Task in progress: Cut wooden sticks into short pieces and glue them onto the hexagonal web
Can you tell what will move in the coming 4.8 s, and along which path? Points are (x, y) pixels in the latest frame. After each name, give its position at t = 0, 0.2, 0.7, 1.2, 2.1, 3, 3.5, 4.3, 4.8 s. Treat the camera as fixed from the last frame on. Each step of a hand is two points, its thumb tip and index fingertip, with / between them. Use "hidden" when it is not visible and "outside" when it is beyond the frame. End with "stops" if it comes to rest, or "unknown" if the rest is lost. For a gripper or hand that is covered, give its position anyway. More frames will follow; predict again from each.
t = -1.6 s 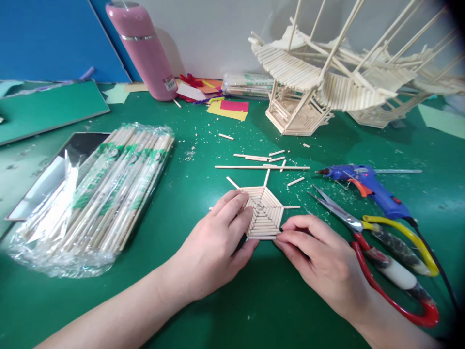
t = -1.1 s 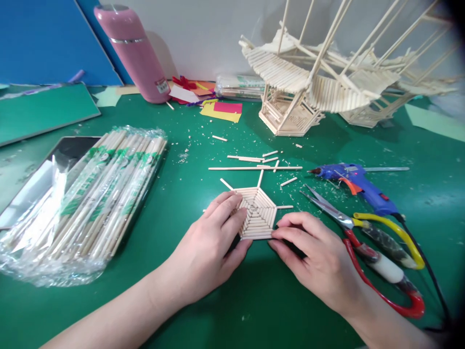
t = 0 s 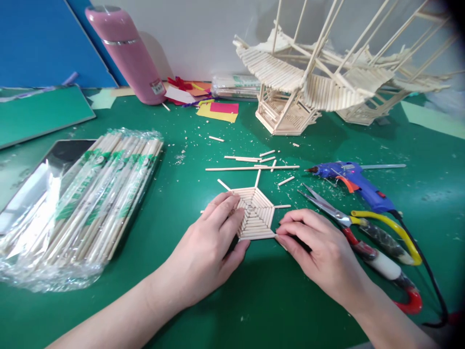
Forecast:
hexagonal wooden stick web: (251, 210) (250, 210) (250, 208) (250, 209) (252, 210) (258, 204) (253, 207) stops
wooden stick: (258, 237) (258, 236) (258, 236) (258, 236) (264, 239) (295, 238) (305, 251) (293, 198) (250, 164)
scissors with red and yellow handles: (354, 229) (354, 229) (354, 229) (354, 229) (354, 229) (354, 229) (354, 229) (346, 225) (337, 225)
left hand: (243, 238)/(248, 212) (243, 239)/(248, 214) (242, 238)/(249, 216) (242, 236)/(249, 213) (249, 243)/(255, 216) (265, 243)/(277, 218) (308, 266)/(307, 256) (266, 225)/(269, 228) (239, 199)/(245, 206)
right hand: (284, 236)/(277, 236) (284, 235)/(278, 236) (284, 234)/(278, 236) (286, 236)/(278, 236) (290, 239)/(284, 243) (323, 237)/(323, 247) (317, 252)/(314, 260) (389, 237)/(381, 213) (383, 262)/(368, 227)

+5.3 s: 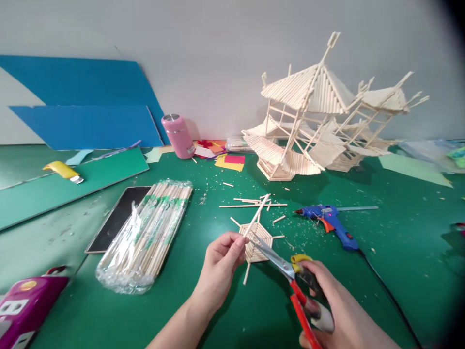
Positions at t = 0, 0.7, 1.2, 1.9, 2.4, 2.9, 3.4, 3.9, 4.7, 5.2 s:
wooden stick: (255, 217) (274, 235) (284, 248) (286, 255) (291, 263) (291, 253) (288, 248) (286, 244) (285, 242) (287, 252)
scissors with red and yellow handles: (294, 277) (286, 282) (289, 289) (294, 293) (299, 297) (302, 293) (301, 295) (301, 296) (301, 296) (303, 301)
left hand: (245, 239)/(247, 245) (252, 252)/(257, 261) (258, 262)/(261, 271) (262, 272)/(262, 281) (263, 279)/(264, 286) (263, 271)/(267, 280) (265, 267)/(267, 278) (266, 266)/(267, 276) (266, 266)/(268, 279) (265, 275)/(267, 292)
right hand: (301, 308)/(294, 263) (295, 310)/(285, 270) (301, 317)/(290, 281) (308, 321)/(294, 287) (304, 316)/(299, 294) (303, 312)/(302, 294) (298, 317)/(302, 297) (297, 319)/(302, 303) (296, 317)/(303, 306) (296, 324)/(305, 311)

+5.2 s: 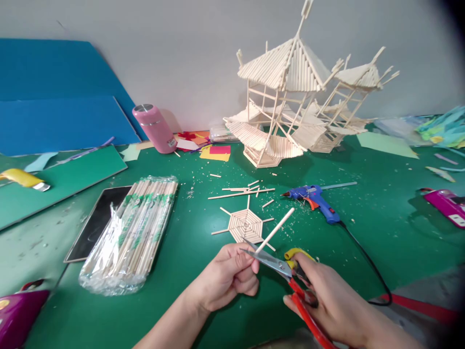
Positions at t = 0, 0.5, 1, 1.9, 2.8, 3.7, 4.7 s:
wooden stick: (274, 232) (277, 233) (242, 207) (260, 245) (242, 231) (218, 219) hidden
scissors with red and yellow handles: (292, 274) (297, 269) (319, 243) (318, 237) stops
blue hot glue gun: (312, 195) (312, 195) (312, 195) (312, 195) (312, 195) (317, 193) (318, 219)
left hand: (254, 256)/(256, 271) (254, 261)/(260, 276) (236, 240)/(238, 255) (254, 255)/(256, 264) (243, 236)/(249, 230) (218, 226)/(224, 225) (259, 228)/(260, 230)
right hand: (287, 295)/(295, 282) (300, 291)/(296, 255) (316, 262)/(318, 234) (268, 251)/(262, 253) (282, 240)/(274, 235) (326, 209)/(327, 205) (329, 243)/(324, 232)

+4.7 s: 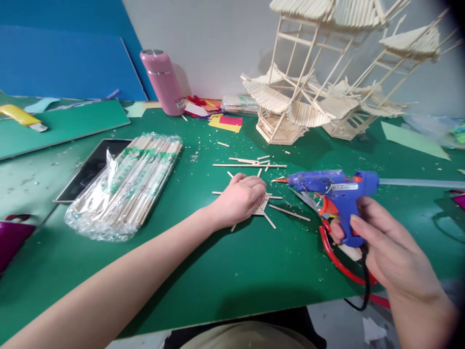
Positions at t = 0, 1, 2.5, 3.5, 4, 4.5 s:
hexagonal wooden stick web: (254, 200) (240, 199) stops
blue hot glue gun: (340, 188) (313, 235) (294, 236) (300, 236) (305, 237) (310, 237)
left hand: (265, 197)/(265, 202) (235, 202)/(240, 203) (233, 206)/(237, 211) stops
right hand: (350, 216)/(343, 206) (312, 267)/(308, 251) (291, 269)/(286, 244) (297, 268)/(291, 243) (300, 269)/(294, 247) (305, 271)/(300, 251)

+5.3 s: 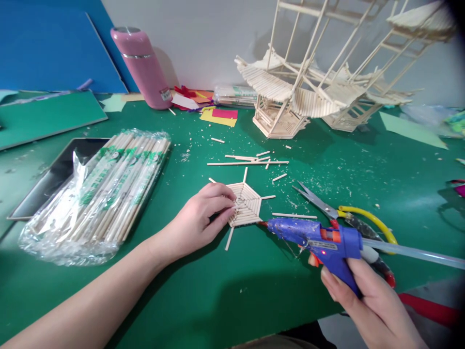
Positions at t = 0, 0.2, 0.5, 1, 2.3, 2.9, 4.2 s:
blue hot glue gun: (330, 241) (332, 242) (334, 242) (335, 240) (335, 240) (335, 237) (334, 174)
left hand: (234, 212)/(239, 216) (234, 211)/(239, 216) (234, 212)/(239, 216) (234, 212)/(239, 217) (233, 211)/(238, 215) (234, 212)/(239, 215) (239, 226)/(244, 229)
right hand: (323, 276)/(316, 257) (323, 275)/(318, 257) (326, 278)/(319, 256) (328, 278)/(320, 251) (328, 276)/(320, 250) (330, 272)/(319, 251) (251, 224)/(241, 220)

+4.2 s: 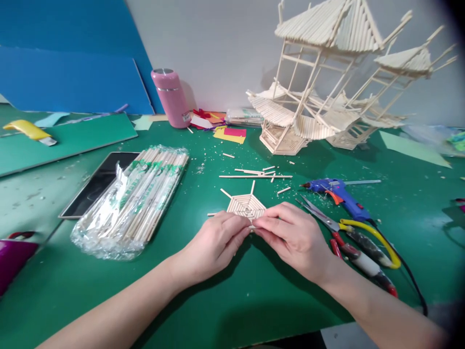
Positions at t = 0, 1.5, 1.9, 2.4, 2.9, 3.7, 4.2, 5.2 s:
left hand: (249, 231)/(253, 234) (241, 219)/(245, 225) (243, 225)/(246, 224) (246, 234)/(245, 228) (245, 233)/(244, 228) (246, 230)/(246, 227) (249, 233)/(250, 236) (249, 233)/(247, 239)
right hand: (259, 229)/(250, 226) (271, 237)/(264, 235) (270, 237)/(263, 236) (271, 234)/(262, 232) (275, 233)/(271, 235) stops

